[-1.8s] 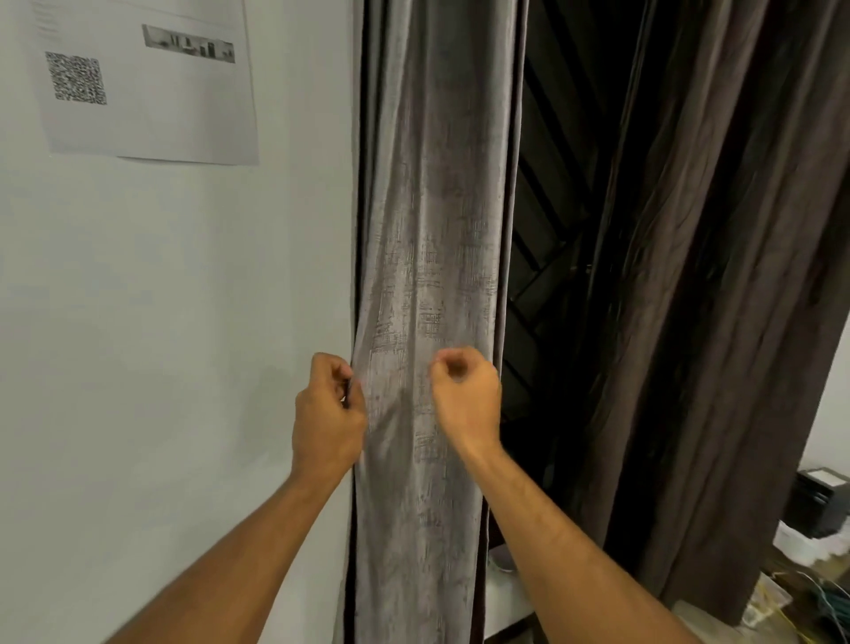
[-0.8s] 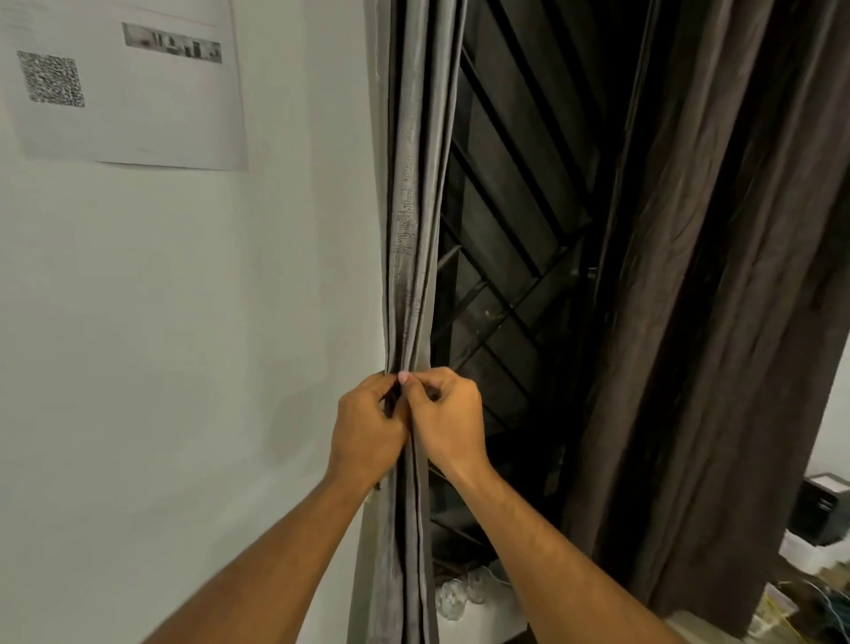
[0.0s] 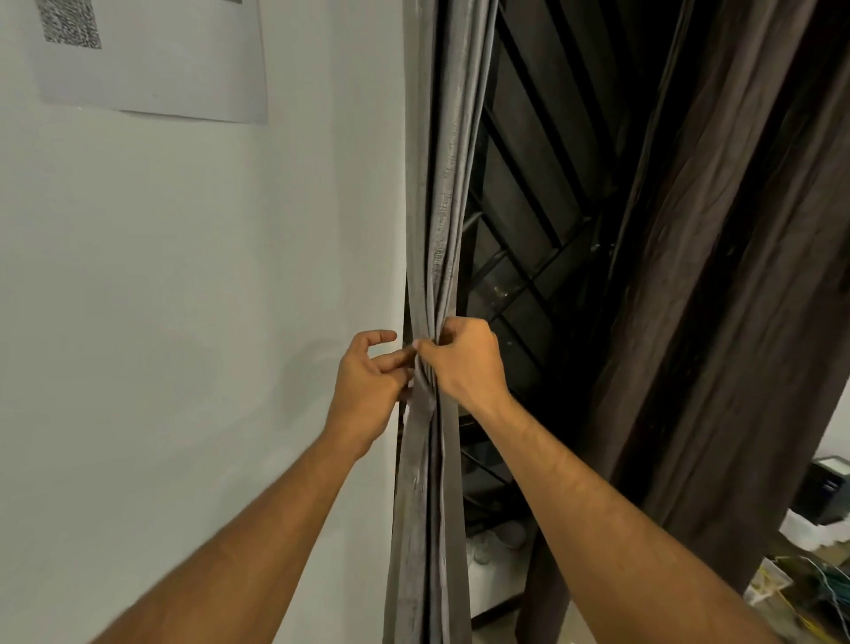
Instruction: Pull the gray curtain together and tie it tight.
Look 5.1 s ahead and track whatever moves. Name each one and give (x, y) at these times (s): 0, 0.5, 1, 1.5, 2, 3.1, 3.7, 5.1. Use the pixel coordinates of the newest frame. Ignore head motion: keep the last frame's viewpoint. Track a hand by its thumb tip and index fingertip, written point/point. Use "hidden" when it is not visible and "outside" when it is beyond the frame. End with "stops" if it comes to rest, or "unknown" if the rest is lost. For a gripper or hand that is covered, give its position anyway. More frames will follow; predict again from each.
gray curtain: (430, 312) (435, 311) (424, 301) (409, 310) (416, 318) (406, 339) (423, 347) (415, 340)
left hand: (407, 367)/(400, 337) (398, 363)/(409, 362) (397, 359)/(423, 362) (421, 368)/(421, 357) (453, 375)/(439, 350) (392, 390)/(381, 410) (417, 425)/(435, 417) (402, 390)/(390, 411)
right hand: (417, 338)/(430, 353) (430, 339)/(432, 338) (428, 344)/(419, 350) (420, 332)/(422, 335) (439, 352)/(425, 347) (395, 413)/(408, 419) (411, 404)/(403, 417) (402, 419)/(395, 416)

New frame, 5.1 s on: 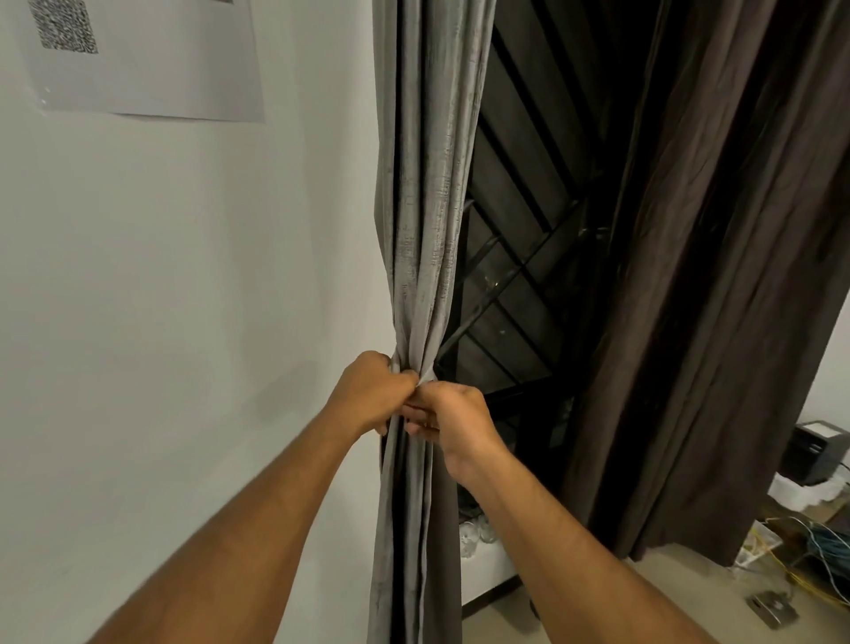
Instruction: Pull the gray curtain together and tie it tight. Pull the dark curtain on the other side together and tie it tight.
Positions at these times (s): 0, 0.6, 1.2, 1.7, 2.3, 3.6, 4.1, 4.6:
gray curtain: (417, 325) (425, 327) (424, 334) (451, 281) (709, 14) stops
dark brown curtain: (657, 292) (657, 292) (657, 292) (657, 292) (657, 292) outside outside outside
left hand: (408, 372)/(399, 393) (405, 385)/(425, 397) (388, 398)/(398, 394) (446, 390)/(419, 431) (668, 166)/(664, 133) outside outside outside
right hand: (411, 400)/(404, 397) (424, 370)/(406, 375) (459, 374)/(461, 381) (477, 363)/(477, 376) (744, 172)/(744, 170) outside outside outside

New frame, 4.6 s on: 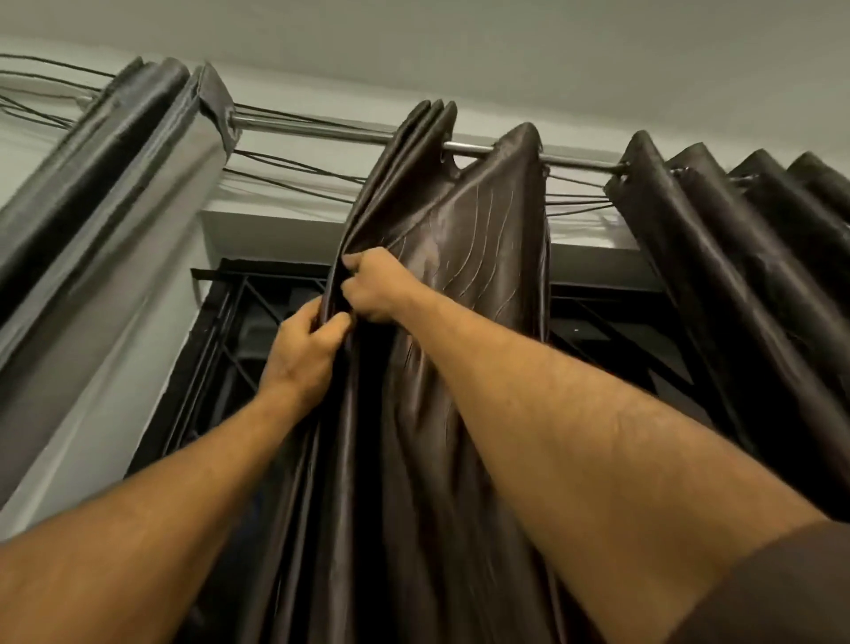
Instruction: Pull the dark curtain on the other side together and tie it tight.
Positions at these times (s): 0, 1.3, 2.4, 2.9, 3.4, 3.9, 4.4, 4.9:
dark brown curtain: (418, 425) (323, 490) outside (371, 616) (399, 627) (371, 631) (389, 622) (393, 613)
left hand: (355, 311)/(361, 312) (343, 416)/(359, 425) outside/(369, 642) (333, 636)/(334, 604) (395, 642)/outside outside/(349, 637) outside/(385, 623) outside/(361, 596)
right hand: (351, 286)/(338, 290) (349, 361)/(345, 355) outside outside outside outside outside outside

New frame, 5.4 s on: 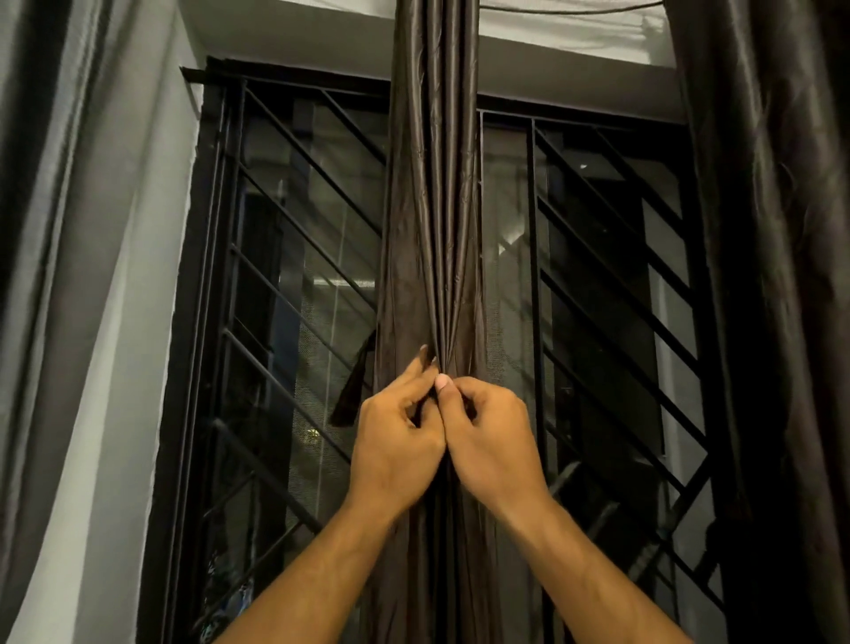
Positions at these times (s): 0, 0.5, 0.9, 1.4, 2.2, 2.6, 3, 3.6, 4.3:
dark brown curtain: (433, 325) (432, 328) (433, 332) (443, 335) (434, 328) (410, 307) (408, 308) (418, 310) (412, 324)
left hand: (433, 391)/(436, 354) (386, 347)/(358, 341) (376, 368)/(346, 344) (393, 357)/(396, 352) (422, 336)/(423, 342) (415, 343)/(412, 341) (397, 330)/(391, 351) (429, 339)/(403, 346) (399, 369)/(411, 369)
right hand: (443, 376)/(424, 399) (447, 375)/(453, 405) (443, 384)/(449, 408) (434, 387)/(442, 401) (481, 328)/(481, 322) (427, 330)/(421, 330) (426, 341)/(437, 351) (415, 326)/(437, 343) (390, 347)/(391, 370)

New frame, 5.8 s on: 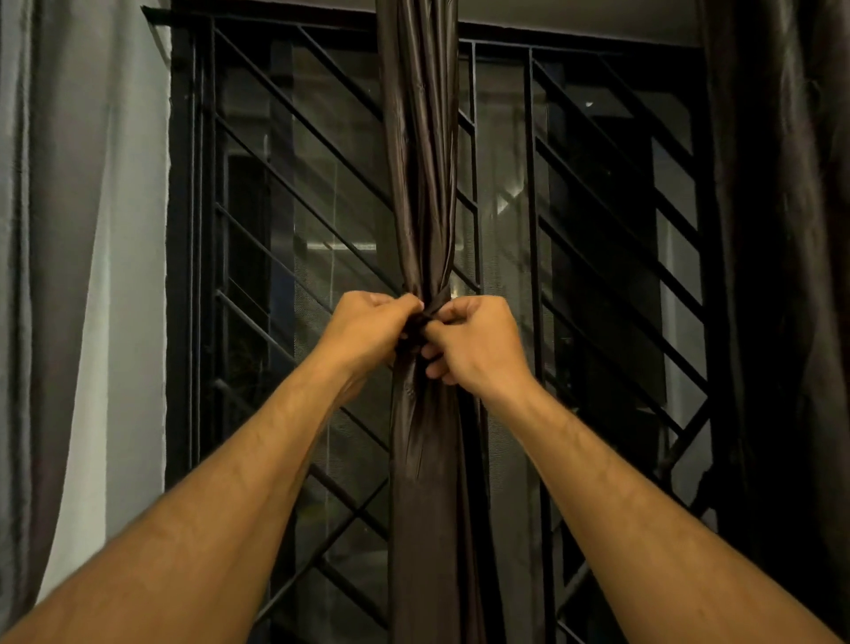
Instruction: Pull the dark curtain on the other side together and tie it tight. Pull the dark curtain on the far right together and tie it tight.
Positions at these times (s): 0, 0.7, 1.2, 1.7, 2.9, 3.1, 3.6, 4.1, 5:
dark brown curtain: (425, 279) (423, 284) (424, 287) (424, 273) outside stops
dark brown curtain: (790, 292) (790, 292) (790, 292) (790, 292) (790, 292) (790, 292) outside outside outside
left hand: (419, 302)/(420, 322) (415, 321)/(416, 325) (411, 327)/(421, 320) (411, 324)/(418, 319) (681, 349)/(660, 333) (825, 343)/(762, 295) (792, 151)/(782, 108) (728, 89)/(730, 99) (759, 67)/(749, 86)
right hand: (430, 326)/(424, 334) (434, 305)/(461, 294) (423, 309)/(447, 296) (414, 318)/(431, 316) (684, 315)/(696, 290) outside (822, 170)/outside (704, 152)/(685, 135) (740, 115)/(713, 111)

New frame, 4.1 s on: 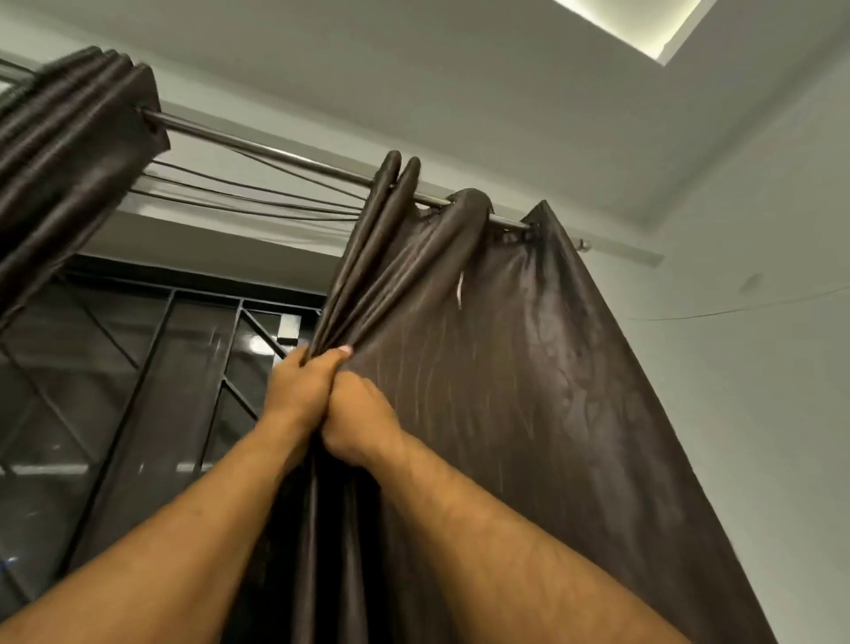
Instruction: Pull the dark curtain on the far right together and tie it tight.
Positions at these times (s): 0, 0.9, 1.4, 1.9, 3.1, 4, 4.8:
dark brown curtain: (478, 398) (429, 343) (474, 407) (366, 448) outside outside outside
left hand: (342, 354)/(346, 362) (361, 336)/(367, 351) (380, 380)/(404, 358) (328, 379)/(358, 357) outside outside outside
right hand: (325, 415)/(316, 394) (350, 379)/(334, 372) (528, 407)/(537, 389) (342, 377)/(335, 339) outside outside outside

